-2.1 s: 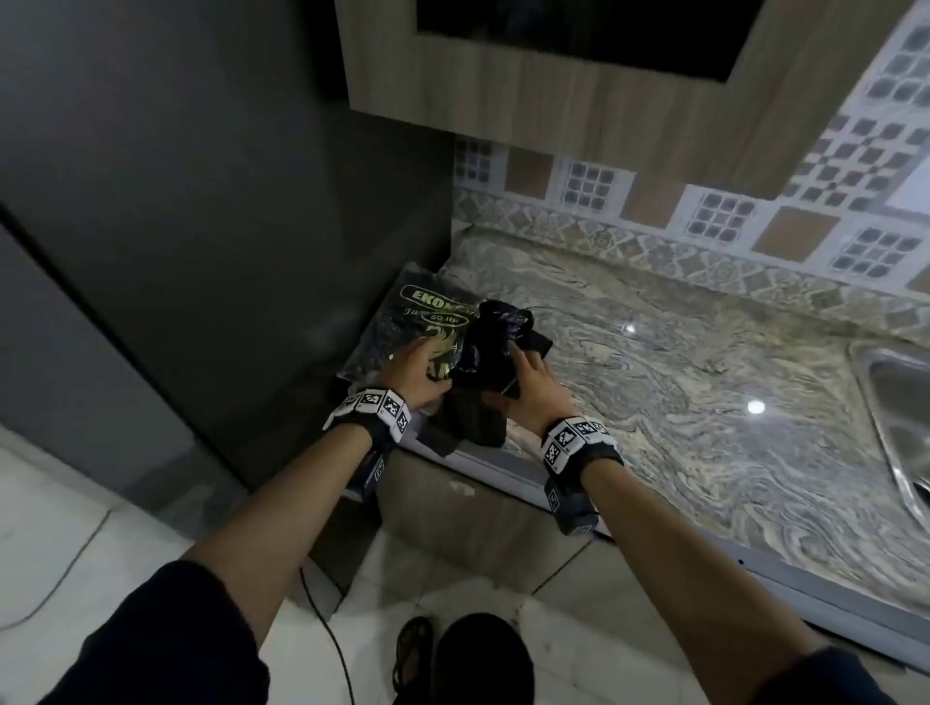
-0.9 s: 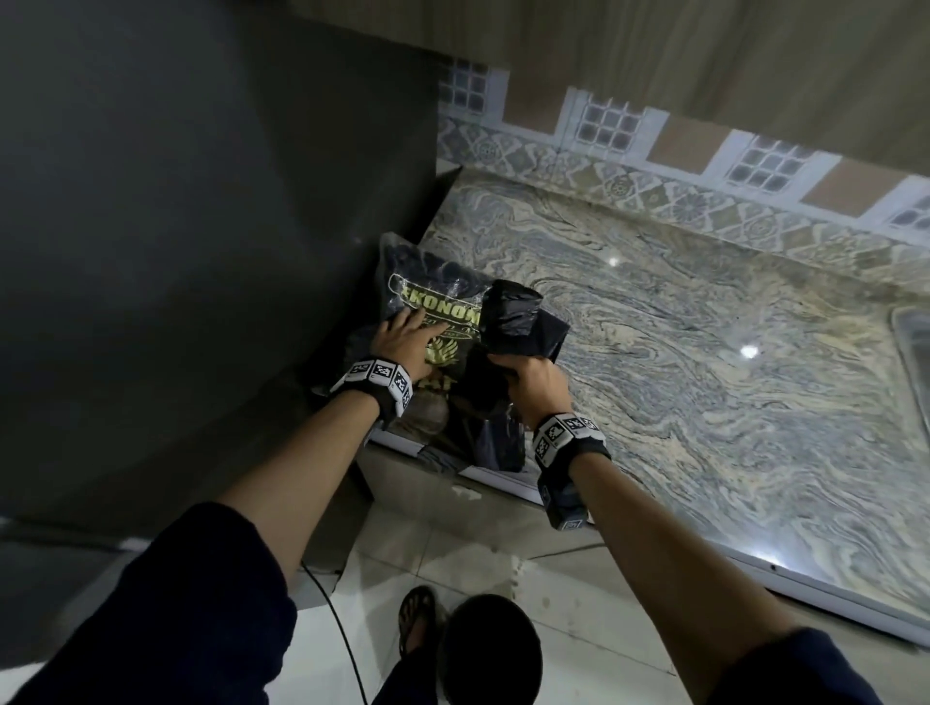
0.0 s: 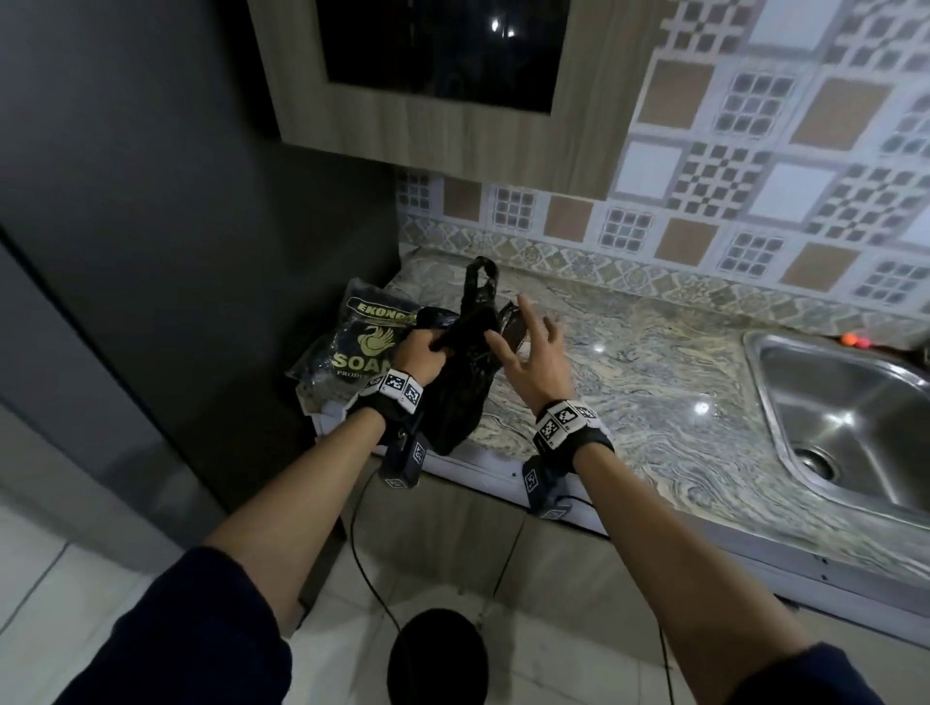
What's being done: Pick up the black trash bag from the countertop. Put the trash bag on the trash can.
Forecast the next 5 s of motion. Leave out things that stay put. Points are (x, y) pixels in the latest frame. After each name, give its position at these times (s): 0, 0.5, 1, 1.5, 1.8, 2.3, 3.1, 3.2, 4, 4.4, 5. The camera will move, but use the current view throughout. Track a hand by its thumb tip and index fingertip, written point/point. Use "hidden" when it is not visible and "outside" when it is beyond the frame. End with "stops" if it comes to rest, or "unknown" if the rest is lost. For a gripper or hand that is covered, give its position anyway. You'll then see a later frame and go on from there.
black trash bag: (465, 363) (406, 438) (412, 511) (541, 628) outside outside outside outside (428, 679) (425, 693) (439, 643)
left hand: (452, 349)/(455, 344) (391, 423)/(391, 412) (407, 476)/(399, 466) (533, 643)/(521, 568) (506, 623)/(476, 566) (443, 699)/(453, 629) outside (371, 700)/outside (398, 666)/(397, 641) (387, 686)/(401, 658) (416, 632)/(413, 603)
right hand: (490, 334)/(517, 299) (420, 467)/(432, 421) (410, 551)/(441, 559) (588, 587)/(621, 555) outside/(577, 600) outside/(487, 623) outside/(406, 694) outside/(398, 691) (483, 679)/(455, 649) (475, 685)/(460, 648) (476, 642)/(471, 619)

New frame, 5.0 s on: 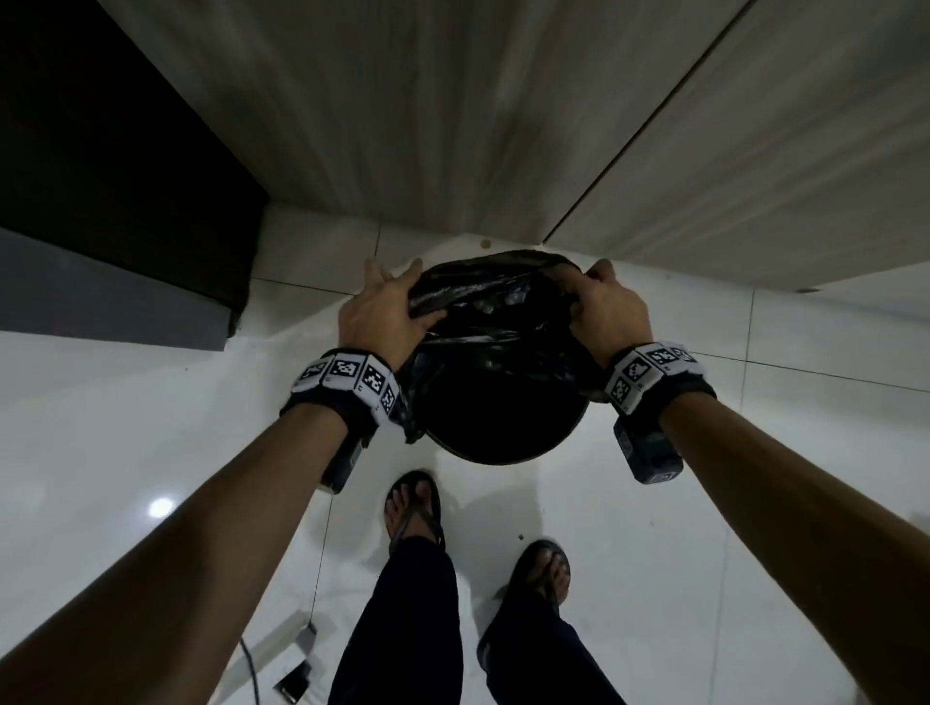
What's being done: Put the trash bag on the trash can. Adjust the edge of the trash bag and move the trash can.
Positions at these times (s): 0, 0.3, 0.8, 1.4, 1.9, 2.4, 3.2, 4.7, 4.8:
black trash bag: (494, 323) (494, 320) (490, 320) (491, 347) (495, 359) (492, 370) (498, 370) (495, 379) (496, 380)
left hand: (445, 312)/(424, 261) (446, 301)/(424, 267) (476, 313)/(459, 263) (481, 278)/(493, 250) (438, 295)/(448, 285) (416, 316)/(423, 306) (482, 285)/(504, 271) (434, 302)/(434, 309) (432, 309)/(431, 308)
right hand: (571, 309)/(552, 271) (573, 285)/(557, 276) (507, 299)/(500, 249) (526, 282)/(516, 266) (554, 312)/(548, 287) (566, 316)/(558, 311) (533, 309)/(519, 282) (553, 314)/(544, 282) (548, 312)/(548, 272)

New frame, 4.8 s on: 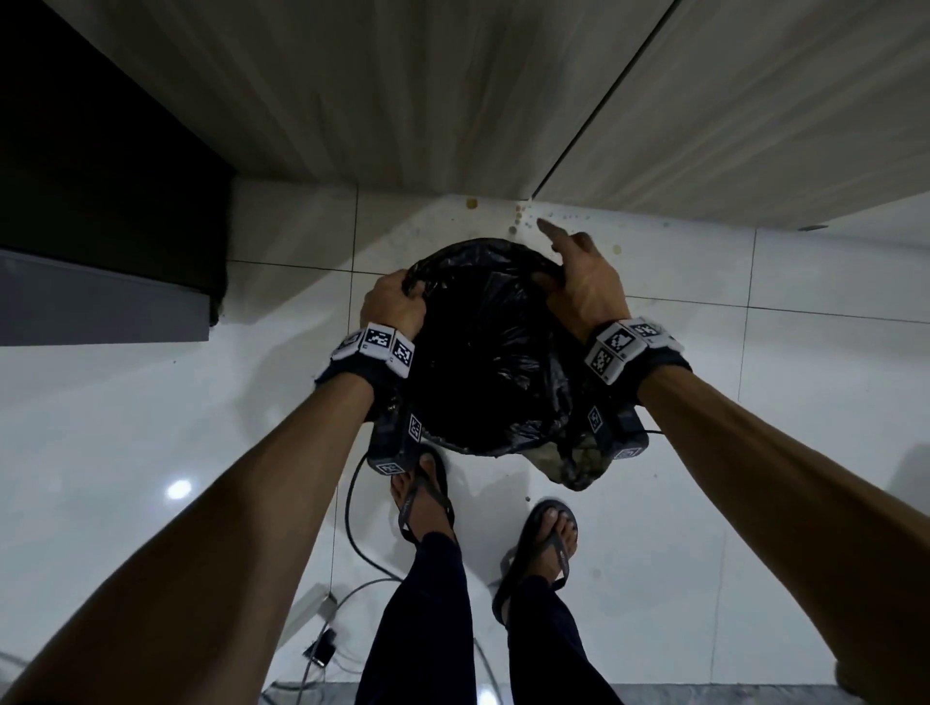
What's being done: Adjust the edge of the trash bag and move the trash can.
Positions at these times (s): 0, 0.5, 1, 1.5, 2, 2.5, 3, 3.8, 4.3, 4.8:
black trash bag: (491, 352) (494, 349) (481, 350) (488, 351) (490, 359) (497, 365) (492, 358) (490, 361) (476, 350) (326, 264)
small round trash can: (485, 349) (485, 349) (477, 350) (482, 352) (490, 361) (495, 368) (493, 362) (491, 370) (476, 358) (320, 272)
left hand: (418, 283)/(417, 280) (459, 262)/(480, 240) (409, 282)/(409, 294) (452, 255)/(470, 238) (417, 290)/(422, 273) (469, 272)/(490, 249) (407, 299)/(417, 275) (403, 361)/(377, 333) (384, 398)/(357, 330) (243, 330)/(198, 270)
right hand: (541, 277)/(539, 232) (562, 263)/(544, 261) (536, 276)/(532, 248) (558, 269)/(543, 256) (558, 297)/(550, 280) (562, 308)/(544, 269) (559, 310)/(555, 275) (562, 373)/(599, 315) (557, 381)/(579, 308) (424, 274)/(428, 198)

